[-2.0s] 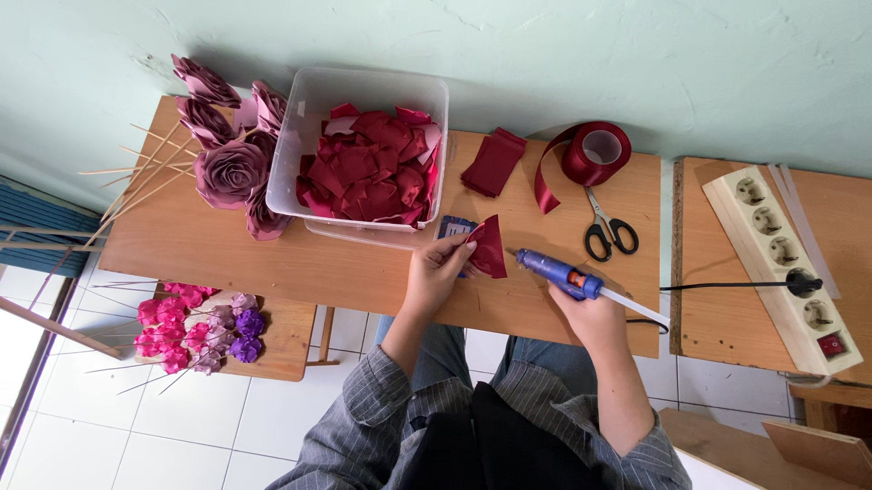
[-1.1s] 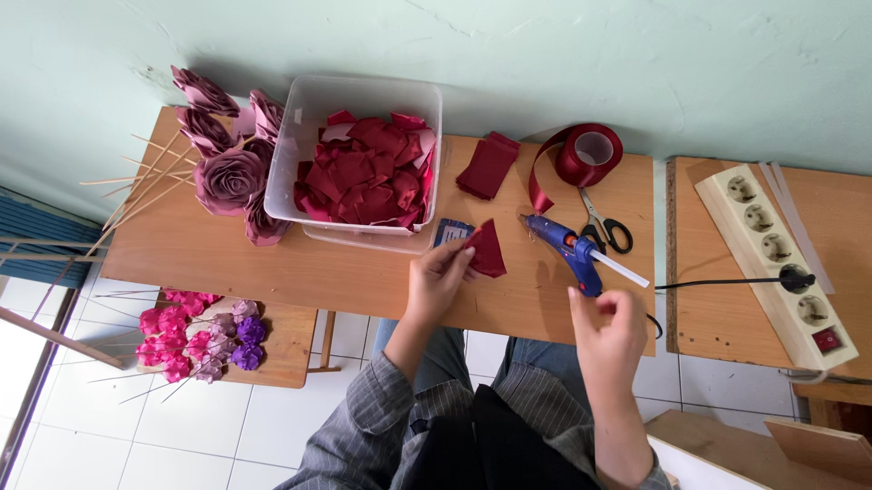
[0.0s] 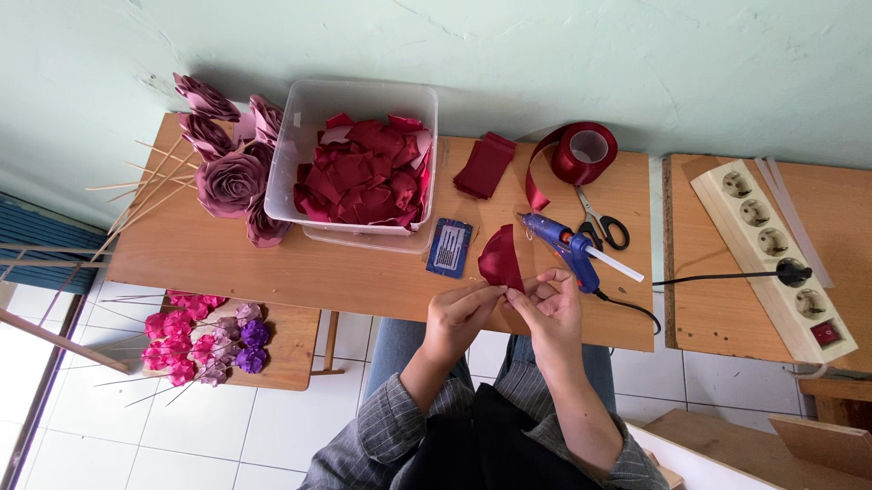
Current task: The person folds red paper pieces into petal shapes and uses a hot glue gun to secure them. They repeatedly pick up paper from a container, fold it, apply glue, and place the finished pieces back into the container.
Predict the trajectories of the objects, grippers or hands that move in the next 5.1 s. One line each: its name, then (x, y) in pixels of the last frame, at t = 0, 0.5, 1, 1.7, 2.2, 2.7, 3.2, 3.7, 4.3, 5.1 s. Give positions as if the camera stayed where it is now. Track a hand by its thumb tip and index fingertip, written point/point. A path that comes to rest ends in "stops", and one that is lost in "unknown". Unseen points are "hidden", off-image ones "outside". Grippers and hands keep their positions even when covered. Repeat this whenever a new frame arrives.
red ribbon piece: (500, 260) (504, 265) (504, 262) (514, 266) (511, 267) (515, 268) (513, 262) (512, 321) (520, 259) (529, 263)
left hand: (502, 292)/(509, 290) (504, 293)/(503, 290) (512, 296)/(504, 291) (511, 293)/(492, 287) (506, 288)/(459, 266) (508, 289)/(462, 262) (499, 285)/(449, 239) (489, 305)/(475, 232) (508, 293)/(505, 280) (519, 295)/(521, 291)
right hand: (510, 292)/(540, 277) (520, 300)/(542, 274) (516, 294)/(522, 288) (520, 288)/(538, 287) (516, 292)/(544, 276) (517, 295)/(549, 271) (548, 295)/(561, 266) (603, 293)/(520, 299) (599, 283)/(542, 256) (523, 297)/(528, 288)

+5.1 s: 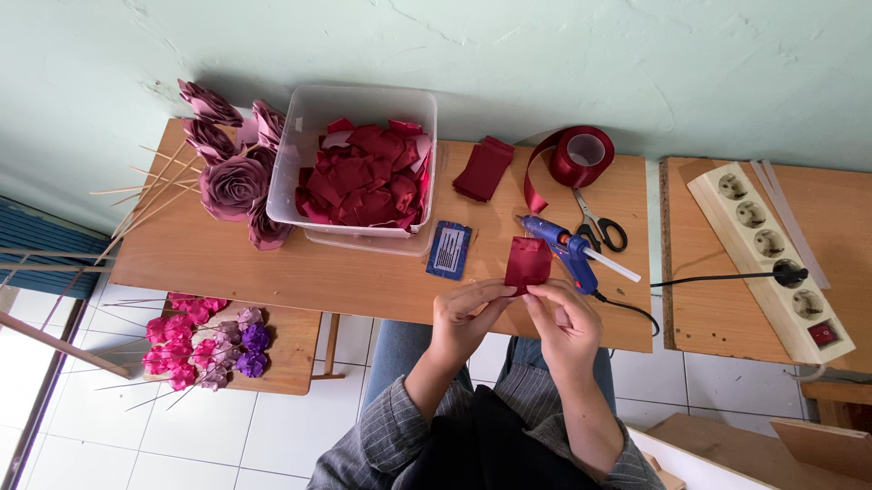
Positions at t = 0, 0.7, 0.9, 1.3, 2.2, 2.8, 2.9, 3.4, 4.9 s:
red ribbon piece: (527, 264) (525, 270) (524, 275) (528, 275) (501, 284) (484, 278) (472, 271) (338, 166) hidden
left hand: (517, 295)/(519, 291) (514, 293)/(504, 282) (514, 290)/(495, 273) (512, 289)/(479, 266) (508, 290)/(496, 258) (483, 270)/(474, 258) (472, 261)/(461, 253) (350, 169)/(345, 155) (494, 205)/(485, 194)
right hand: (522, 297)/(526, 289) (518, 294)/(524, 291) (519, 295)/(529, 295) (525, 291)/(547, 292) (505, 303)/(534, 277) (531, 290)/(527, 283) (526, 293)/(517, 282) (505, 305)/(509, 301) (517, 310)/(521, 306)

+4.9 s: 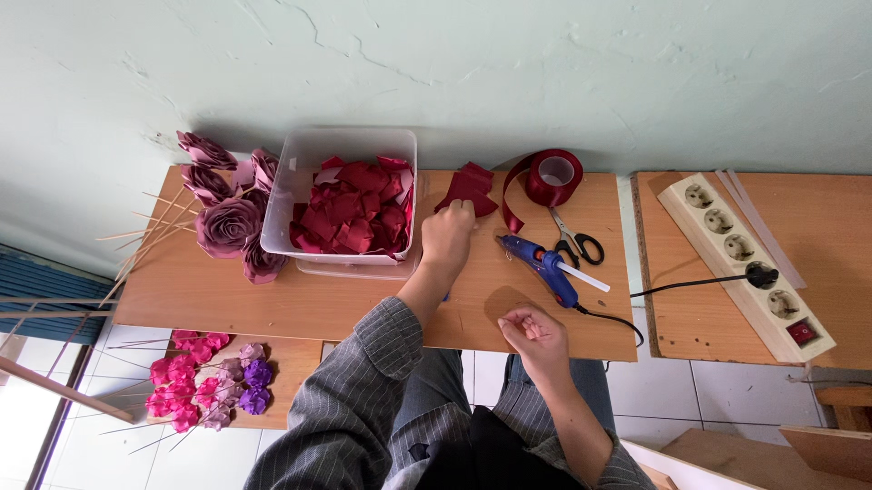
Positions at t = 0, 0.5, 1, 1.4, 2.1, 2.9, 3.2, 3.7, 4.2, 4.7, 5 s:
red ribbon piece: (470, 197) (471, 204) (494, 304) (498, 295) (473, 260) stops
left hand: (474, 227)/(463, 217) (472, 225)/(474, 230) (472, 303)/(475, 307) (489, 310)/(480, 270) (462, 251)/(464, 249) stops
right hand: (498, 325)/(502, 321) (500, 323)/(507, 317) (526, 309)/(510, 280) (512, 297)/(511, 296) (518, 275)/(538, 272) (533, 270)/(541, 276) (527, 266)/(537, 274) (528, 263)/(541, 276) (528, 265)/(540, 276) (528, 264)/(543, 276) (526, 258)/(539, 273)

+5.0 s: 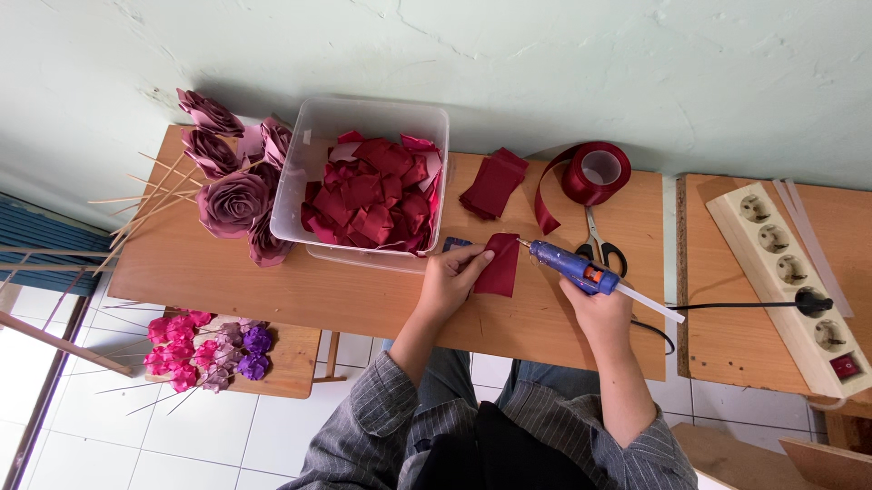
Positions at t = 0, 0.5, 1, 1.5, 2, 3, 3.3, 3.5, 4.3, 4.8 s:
blue hot glue gun: (574, 268) (584, 284) (581, 301) (572, 299) (571, 299) (568, 282) (569, 270) (591, 272) stops
red ribbon piece: (497, 264) (488, 252) (489, 251) (485, 251) (484, 251) (494, 259) (495, 251) (488, 245) (522, 290) (545, 263)
left hand: (490, 254)/(494, 248) (472, 245)/(477, 248) (468, 241)/(474, 243) (468, 244)/(474, 243) (467, 244)/(473, 242) (474, 249)/(474, 251) (474, 242)/(482, 238) (467, 239)/(476, 234) (504, 273)/(514, 250) (525, 307)/(524, 276)
right hand: (561, 267)/(575, 284) (565, 285)/(576, 300) (561, 304)/(576, 314) (556, 298)/(581, 322) (555, 300)/(581, 326) (558, 287)/(573, 301) (547, 281)/(582, 260) (568, 318)/(624, 277) (545, 328)/(540, 317) (554, 302)/(550, 295)

